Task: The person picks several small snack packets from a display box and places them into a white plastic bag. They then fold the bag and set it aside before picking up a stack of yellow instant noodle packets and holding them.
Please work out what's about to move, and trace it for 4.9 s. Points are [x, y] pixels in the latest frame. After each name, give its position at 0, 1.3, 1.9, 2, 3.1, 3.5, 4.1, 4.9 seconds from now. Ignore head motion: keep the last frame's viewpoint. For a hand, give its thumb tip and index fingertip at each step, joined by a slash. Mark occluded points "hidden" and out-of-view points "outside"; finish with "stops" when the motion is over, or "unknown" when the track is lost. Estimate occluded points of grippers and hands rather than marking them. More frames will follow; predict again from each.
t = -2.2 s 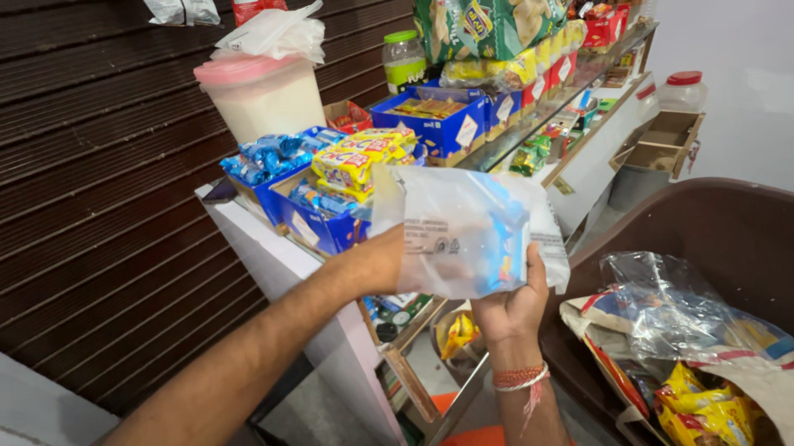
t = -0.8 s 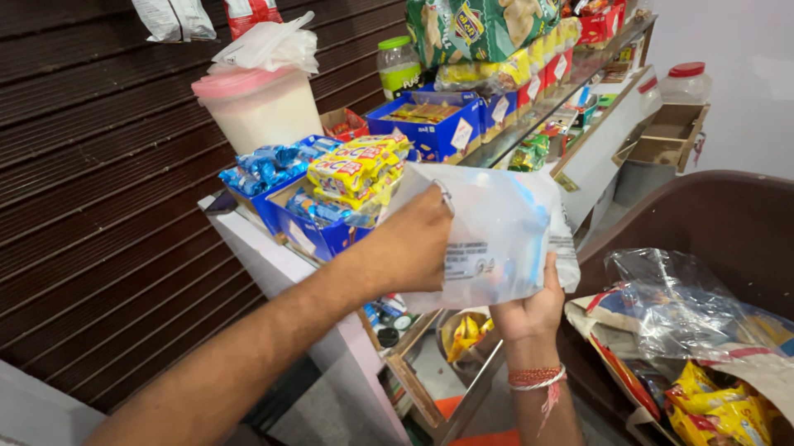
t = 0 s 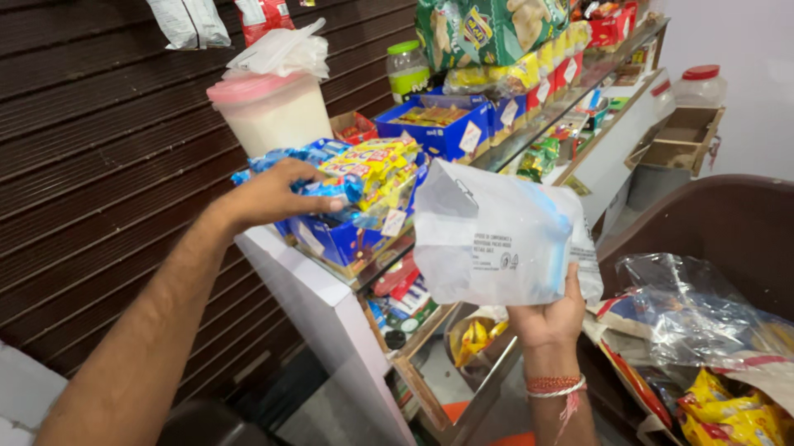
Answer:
small blue snack packet: [325, 188] [320, 179] [343, 207] [345, 207] [350, 204] [299, 132] [317, 176] [316, 183]
left hand: [336, 211]/[325, 185] [307, 198]/[327, 164] [330, 218]/[351, 189] [329, 218]/[351, 189] [330, 221]/[343, 185] [308, 172]/[288, 143] [316, 199]/[312, 156] [308, 194]/[323, 174]
right hand: [575, 260]/[543, 233] [569, 263]/[538, 238] stops

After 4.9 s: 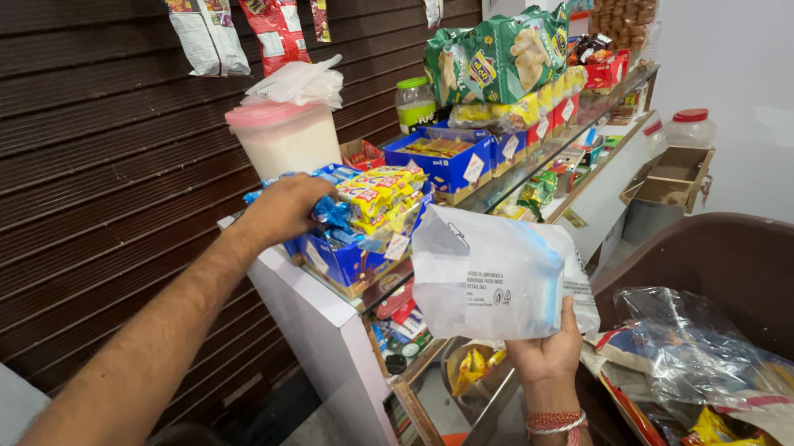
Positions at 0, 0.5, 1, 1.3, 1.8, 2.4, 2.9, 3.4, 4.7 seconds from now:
white translucent plastic bag: [496, 275] [500, 276] [510, 278] [517, 279] [514, 279] [523, 279] [527, 279] [526, 276] [517, 276]
small blue snack packet: [328, 208] [298, 148] [320, 145] [324, 171] [332, 174] [334, 174] [332, 173] [321, 170] [325, 175]
left hand: [319, 218]/[334, 199] [299, 175]/[296, 134] [310, 163]/[320, 138] [308, 175]/[327, 165] [324, 180]/[317, 163] [325, 184]/[319, 167] [319, 174]/[300, 160] [314, 188]/[303, 161] [533, 320]/[543, 290]
right hand: [570, 295]/[537, 270] [570, 295]/[541, 273] [577, 299]/[548, 279] [581, 298]/[554, 277] [577, 300]/[552, 281] [588, 301]/[560, 279] [590, 300]/[564, 277] [593, 299]/[566, 275] [584, 289]/[553, 267]

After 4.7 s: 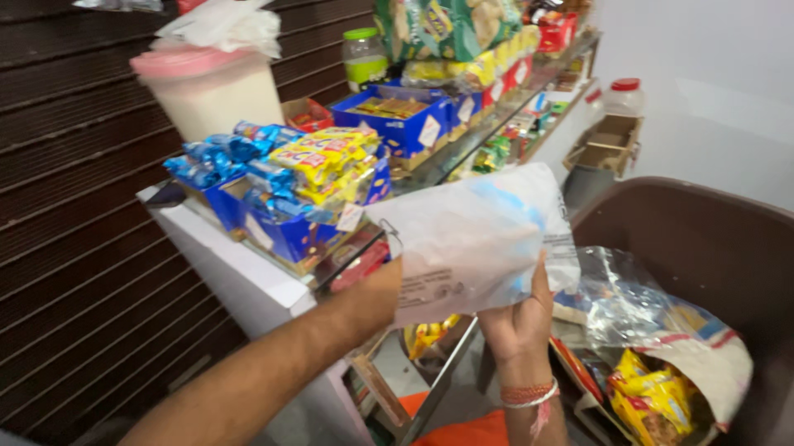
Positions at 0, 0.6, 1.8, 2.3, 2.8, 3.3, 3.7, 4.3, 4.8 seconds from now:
white translucent plastic bag: [478, 244] [467, 245] [495, 252] [509, 263] [514, 264] [507, 259] [503, 251] [471, 258] [479, 232]
small blue snack packet: hidden hidden [399, 97] [294, 106] [280, 131] [279, 135] [267, 130] stops
small blue snack packet: hidden hidden hidden hidden hidden hidden hidden [506, 261] [473, 259]
left hand: [493, 288]/[504, 257] [490, 268]/[497, 251] [385, 141]/[383, 78] [281, 122]/[289, 102] [274, 129]/[288, 127] [279, 130]/[283, 122] [257, 110]/[256, 99] [359, 245]/[362, 229] [395, 286]/[413, 270]
right hand: [542, 254]/[513, 233] [526, 255]/[498, 236] [549, 272]/[530, 249] [562, 286]/[542, 264] [564, 287]/[546, 264] [559, 278]/[539, 258] [557, 271]/[537, 249] [533, 272]/[505, 251] [534, 227]/[522, 208]

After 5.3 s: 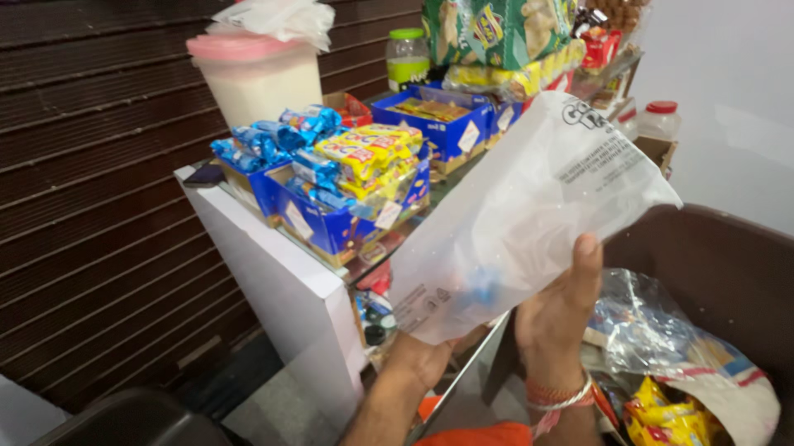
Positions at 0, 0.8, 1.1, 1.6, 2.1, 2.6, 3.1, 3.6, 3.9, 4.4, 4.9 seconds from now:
white translucent plastic bag: [527, 217] [542, 235] [542, 246] [546, 252] [546, 254] [550, 257] [555, 257] [556, 257] [556, 259] [532, 240] [521, 226]
small blue snack packet: [478, 287] [423, 275] [320, 164] [311, 176] [303, 185] [310, 187] [307, 181] stops
left hand: [442, 285]/[449, 272] [430, 299]/[417, 258] [319, 193]/[309, 150] [290, 192]/[315, 167] [279, 182]/[292, 171] [315, 196]/[288, 174] [305, 186]/[281, 177] [309, 178]/[306, 148] [308, 152]/[305, 125] [415, 247]/[419, 226] [416, 280]/[404, 252]
right hand: [588, 243]/[567, 209] [568, 258]/[546, 234] [565, 263]/[543, 239] [569, 273]/[549, 251] [568, 275]/[550, 253] [571, 277]/[549, 254] [578, 278]/[557, 255] [580, 278]/[558, 255] [580, 276]/[558, 254] [560, 261]/[538, 244] [594, 184]/[591, 184]

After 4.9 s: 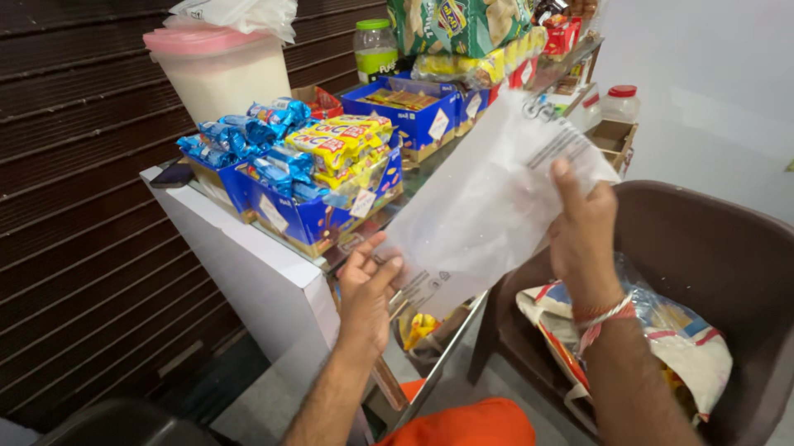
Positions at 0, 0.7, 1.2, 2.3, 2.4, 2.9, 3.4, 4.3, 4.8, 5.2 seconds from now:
white translucent plastic bag: [494, 204] [506, 154] [496, 154] [389, 159] [386, 154] [391, 124] [416, 147] [366, 183] [359, 200] [352, 161]
left hand: [397, 262]/[384, 236] [438, 250]/[415, 229] [383, 199]/[385, 186] [290, 71]/[299, 57] [271, 55]/[279, 42] [222, 69]/[226, 80] [365, 33]/[366, 28] [280, 17]/[273, 52] [242, 22]/[241, 61] [177, 18]/[192, 49]
right hand: [559, 160]/[557, 162] [617, 86]/[622, 94] outside/[608, 6] [500, 133]/[491, 103] [503, 132]/[506, 117] [523, 4]/[509, 23] outside [398, 44]/[423, 38] [435, 16]/[449, 56] [399, 72]/[396, 89]

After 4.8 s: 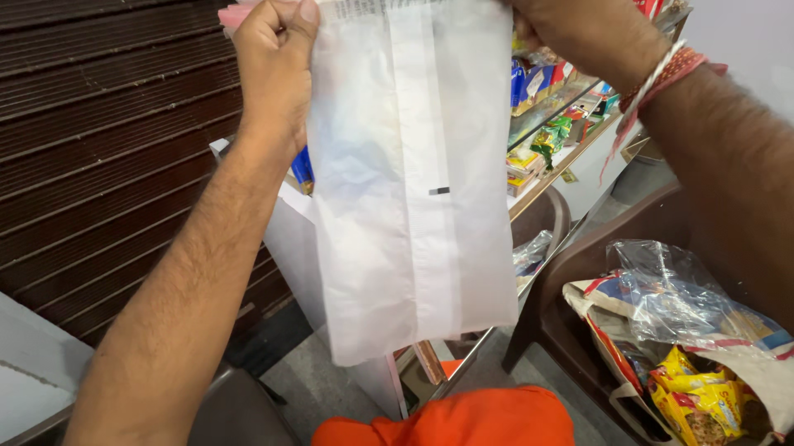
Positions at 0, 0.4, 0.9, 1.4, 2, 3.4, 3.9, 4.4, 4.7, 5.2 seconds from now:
white translucent plastic bag: [412, 173] [408, 135] [420, 127] [399, 121] [405, 117] [410, 113] [411, 126] [408, 135] [402, 121] [400, 127]
left hand: [314, 1]/[311, 39] [257, 1]/[269, 30] [334, 62]/[345, 64] [298, 57]/[314, 74] [343, 93]/[349, 95] [347, 100]/[335, 58] [340, 87]/[327, 56] [302, 62]/[305, 69] [306, 67]/[316, 83] [338, 115]/[299, 74]
right hand: outside/[510, 27] [459, 44]/[454, 62] [481, 23]/[478, 64] [469, 57]/[465, 82] [472, 72]/[475, 84] [496, 55]/[490, 25] [503, 55]/[506, 51] [478, 59]/[472, 57] [457, 91]/[446, 85] [468, 99]/[480, 64]

